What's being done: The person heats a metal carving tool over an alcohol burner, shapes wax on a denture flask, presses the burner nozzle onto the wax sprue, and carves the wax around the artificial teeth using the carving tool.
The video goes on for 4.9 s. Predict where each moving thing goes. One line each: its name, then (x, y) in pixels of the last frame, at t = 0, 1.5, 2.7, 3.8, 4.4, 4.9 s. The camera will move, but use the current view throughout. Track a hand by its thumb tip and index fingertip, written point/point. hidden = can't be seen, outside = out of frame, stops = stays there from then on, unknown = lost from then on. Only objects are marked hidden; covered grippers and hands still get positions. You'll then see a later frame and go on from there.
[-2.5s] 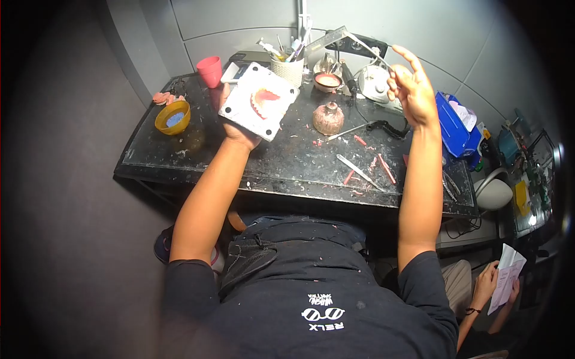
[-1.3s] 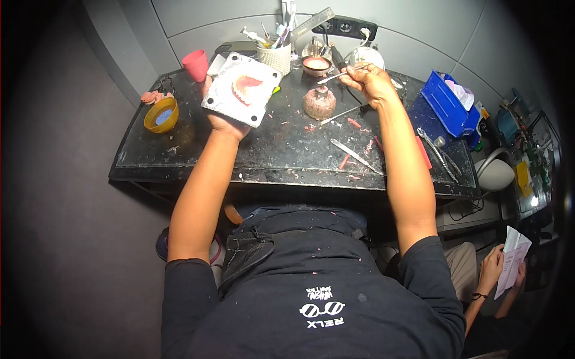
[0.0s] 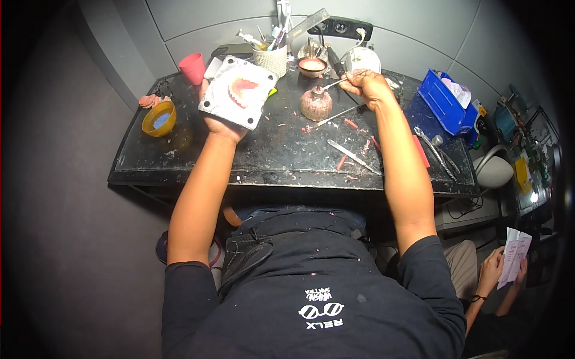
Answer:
metal denture flask with wax denture: hidden (250, 90) (246, 119) (250, 146) stops
thin metal wax carving tool: (344, 80) (351, 70) (322, 82) (291, 135) (288, 136) (286, 139)
right hand: (347, 70)/(345, 73) (349, 60)/(355, 59) (331, 73)/(328, 66) (285, 135)/(290, 125) (284, 135)/(289, 126) (282, 141)/(287, 130)

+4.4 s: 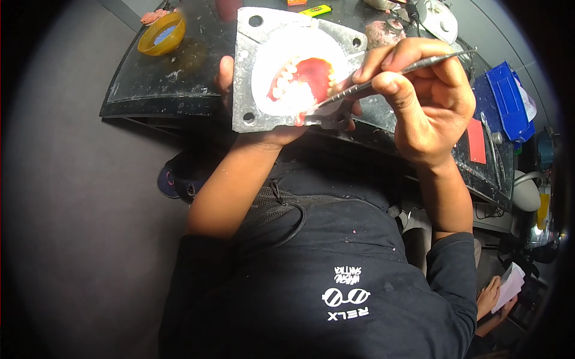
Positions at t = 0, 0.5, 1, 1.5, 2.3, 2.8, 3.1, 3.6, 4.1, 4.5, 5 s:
metal denture flask with wax denture: (296, 72) (293, 70) (291, 68) (284, 62) (288, 61) (290, 61) (292, 60) stops
thin metal wax carving tool: (388, 78) (382, 82) (383, 76) (450, 22) (430, 28) (424, 31) (427, 26) (425, 31) (428, 31) (427, 32) (430, 27)
left hand: (207, 61)/(322, 30) (205, 58)/(313, 28) (199, 58)/(303, 16) (214, 38)/(326, 23) unknown
right hand: (383, 75)/(391, 62) (376, 82)/(386, 66) (387, 70)/(392, 56) (459, 17)/(456, 14) (442, 24)/(435, 23) (437, 27)/(430, 26) (441, 25)/(434, 23) (436, 27)/(430, 26) (439, 26)/(432, 24) (437, 27)/(430, 25) (444, 26)/(437, 23)

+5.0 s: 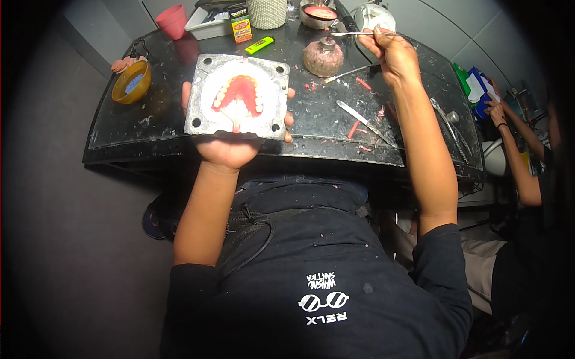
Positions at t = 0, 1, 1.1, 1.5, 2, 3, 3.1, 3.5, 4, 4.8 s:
metal denture flask with wax denture: (238, 96) (250, 96) (251, 96) (250, 96) (248, 96) (250, 96) (250, 96) (251, 96) (238, 109) (233, 87)
thin metal wax carving tool: (364, 33) (319, 53) (313, 58) (312, 60) (311, 62) (313, 66) (314, 68) (315, 68) (370, 37) (363, 50)
right hand: (377, 29)/(370, 27) (336, 33)/(330, 33) (322, 43)/(319, 40) unknown

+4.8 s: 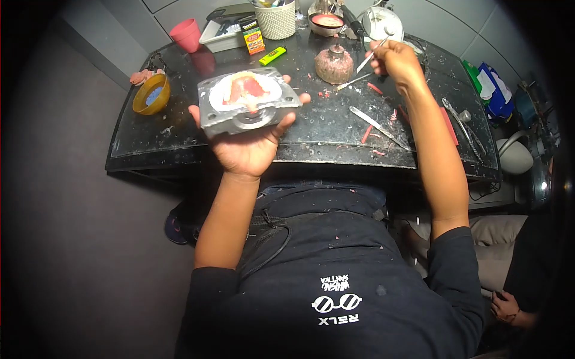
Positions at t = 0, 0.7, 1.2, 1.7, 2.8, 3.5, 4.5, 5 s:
metal denture flask with wax denture: (248, 99) (230, 101) (232, 93) (237, 97) (211, 95) (226, 93) (224, 98) (222, 100)
thin metal wax carving tool: (372, 55) (373, 72) (374, 85) stops
wax-covered round alcohol burner: (334, 66) (335, 63) (324, 97) (303, 107) (322, 88) (313, 101) (317, 111) (316, 110)
left hand: (186, 107)/(263, 63) (202, 159)/(183, 59) (216, 174)/(164, 42) (221, 190)/(167, 42) (154, 167)/(193, 41) (169, 183)/(176, 28) (179, 188)/(191, 39) (174, 176)/(184, 47)
right hand: (374, 38)/(372, 43) (332, 80)/(347, 55) (324, 123)/(325, 70) (310, 134)/(309, 77) (329, 117)/(329, 77) (325, 130)/(318, 87) (330, 138)/(323, 99) (330, 135)/(325, 96)

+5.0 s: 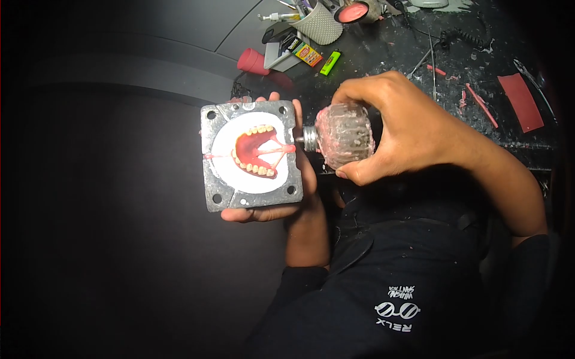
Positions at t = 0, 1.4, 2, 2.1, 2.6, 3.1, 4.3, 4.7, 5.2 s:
metal denture flask with wax denture: (251, 155) (311, 180) (316, 167) (306, 162) (336, 160) (334, 193) (358, 192) (360, 192) (325, 160)
wax-covered round alcohol burner: (342, 136) (383, 73) stops
flat-handled steel scalpel: hidden (431, 117) (440, 119) (440, 98) (487, 111) (362, 275) (354, 261) (372, 271) (436, 167)
left hand: (216, 221)/(215, 119) (235, 213)/(268, 147) (250, 178)/(302, 124) (247, 167)/(306, 109) (284, 145)/(338, 119) (274, 148)/(357, 126) (306, 138)/(367, 137) (309, 137)/(372, 132) (275, 139)/(344, 116)
right hand: (357, 161)/(352, 115) (459, 117)/(458, 102) (470, 119)/(467, 112) (470, 111)/(467, 103) (466, 120)/(463, 100) (376, 300)/(382, 257) (349, 268)/(332, 253) (350, 262)/(359, 248) (449, 128)/(463, 127)

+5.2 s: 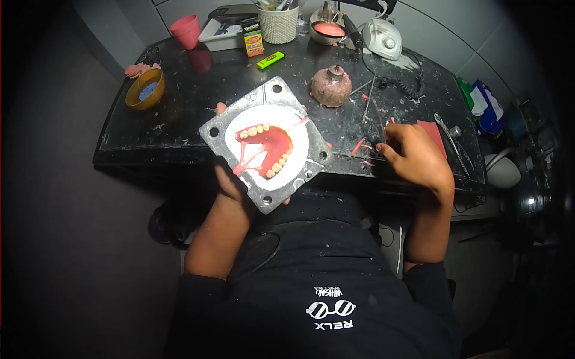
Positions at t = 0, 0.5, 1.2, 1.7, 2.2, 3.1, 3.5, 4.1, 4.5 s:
metal denture flask with wax denture: (266, 144) (268, 128) (264, 123) (262, 125) (264, 126) (264, 127) (270, 130) stops
thin metal wax carving tool: (368, 99) (373, 101) (367, 60) (368, 63) (369, 58) (369, 61) (387, 57) (338, 141) (335, 142)
flat-handled steel scalpel: (382, 166) (376, 138) (376, 138) (376, 138) (376, 138) (376, 138) (376, 138) hidden hidden
left hand: (216, 104)/(299, 106) (226, 108)/(291, 92) (221, 117)/(285, 86) (224, 122)/(284, 87) (224, 117)/(277, 90) (220, 116)/(274, 92) (213, 113)/(271, 88) stops
right hand: (383, 143)/(391, 145) (367, 81)/(376, 80) (380, 52)/(374, 50) (380, 55)/(372, 53) (384, 52)/(379, 50) (382, 54)/(375, 53) (401, 54)/(393, 51) (345, 135)/(350, 124) (340, 138)/(345, 126)

